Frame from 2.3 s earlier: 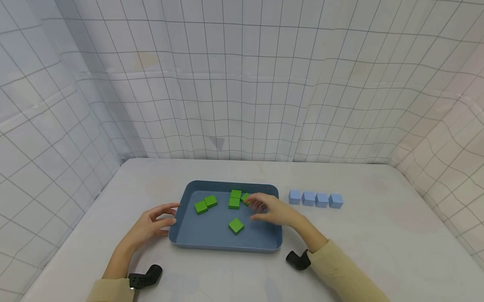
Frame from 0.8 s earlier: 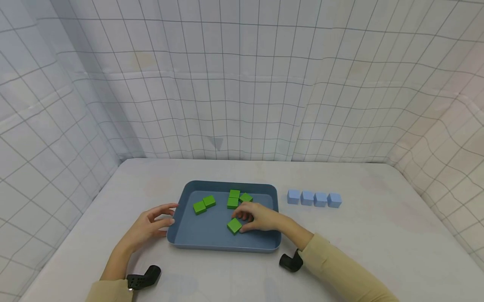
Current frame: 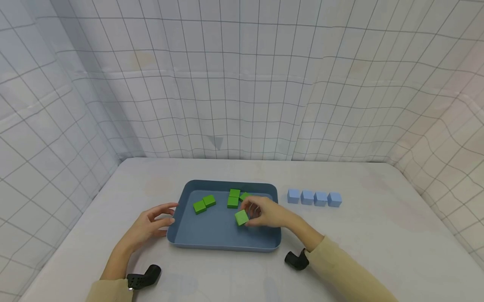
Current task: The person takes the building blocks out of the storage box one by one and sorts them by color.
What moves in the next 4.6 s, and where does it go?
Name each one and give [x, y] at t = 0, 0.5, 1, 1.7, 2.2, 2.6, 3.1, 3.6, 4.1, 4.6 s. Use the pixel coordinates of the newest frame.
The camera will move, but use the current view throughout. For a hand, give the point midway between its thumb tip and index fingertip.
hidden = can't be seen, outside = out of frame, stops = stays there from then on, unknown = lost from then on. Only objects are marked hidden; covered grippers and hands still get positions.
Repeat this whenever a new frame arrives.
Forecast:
green square block: [241, 218] [263, 211] [285, 216] [296, 224] [298, 226] [297, 227] stops
right hand: [236, 218] [258, 212] [279, 218] [290, 226] [292, 229] [291, 230] [292, 231] [291, 230] [277, 208] [252, 197]

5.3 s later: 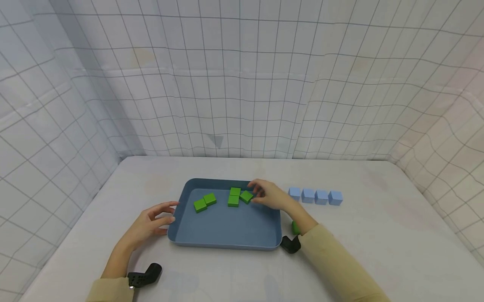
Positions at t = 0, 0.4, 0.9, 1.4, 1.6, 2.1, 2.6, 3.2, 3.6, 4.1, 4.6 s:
green square block: [247, 196] [247, 196] [246, 197] [246, 199] [246, 199] [246, 194] [259, 189] [284, 190] [295, 198] [307, 210] [313, 220]
right hand: [242, 194] [240, 195] [239, 197] [239, 199] [239, 199] [240, 194] [252, 190] [278, 193] [289, 201] [301, 213] [307, 222]

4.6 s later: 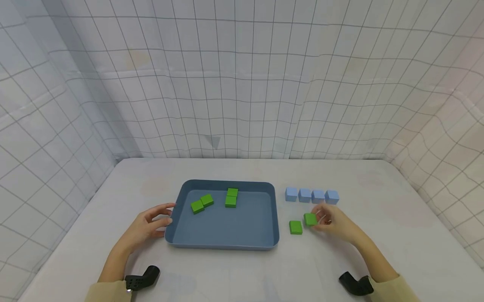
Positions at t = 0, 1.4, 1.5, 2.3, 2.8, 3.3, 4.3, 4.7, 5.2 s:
right hand: [304, 221] [304, 229] [304, 229] [284, 209] [253, 203] [237, 201] [226, 202] stops

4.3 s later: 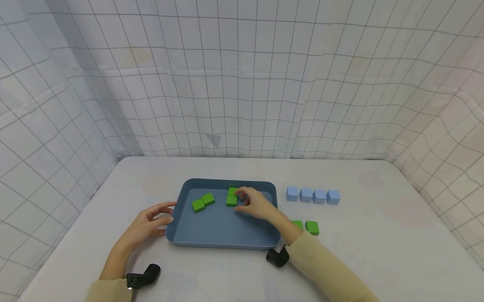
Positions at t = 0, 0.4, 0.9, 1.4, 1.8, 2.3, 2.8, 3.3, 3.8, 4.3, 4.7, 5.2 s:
green square block: [231, 200] [231, 200] [232, 203] [233, 205] [234, 204] [235, 201] [249, 194] [273, 197] [294, 203] [311, 213] [323, 217] [328, 225]
right hand: [227, 201] [225, 201] [225, 203] [226, 205] [226, 205] [229, 203] [242, 196] [264, 200] [286, 207] [302, 215] [314, 219] [320, 226]

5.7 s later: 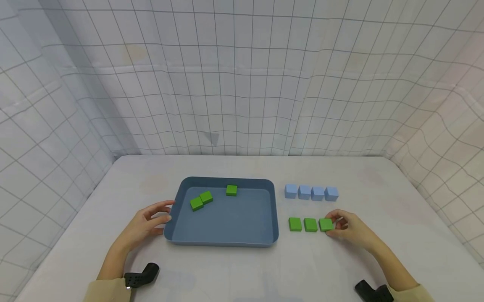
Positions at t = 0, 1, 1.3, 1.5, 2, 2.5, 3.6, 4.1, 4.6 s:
right hand: [318, 226] [316, 225] [311, 213] [297, 205] [259, 194] [240, 192] [225, 193] stops

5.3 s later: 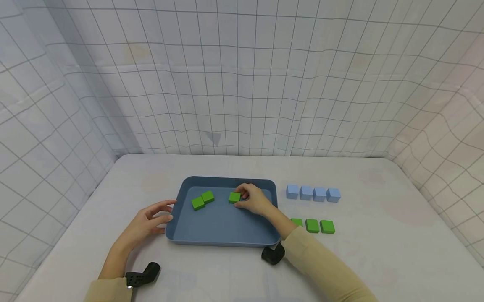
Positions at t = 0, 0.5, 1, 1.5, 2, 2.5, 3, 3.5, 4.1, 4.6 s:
green square block: [234, 198] [233, 194] [245, 190] [264, 190] [293, 197] [320, 206] [340, 216] [344, 223] [343, 227] [343, 227]
right hand: [227, 198] [227, 195] [238, 191] [257, 192] [285, 198] [311, 208] [332, 217] [337, 225] stops

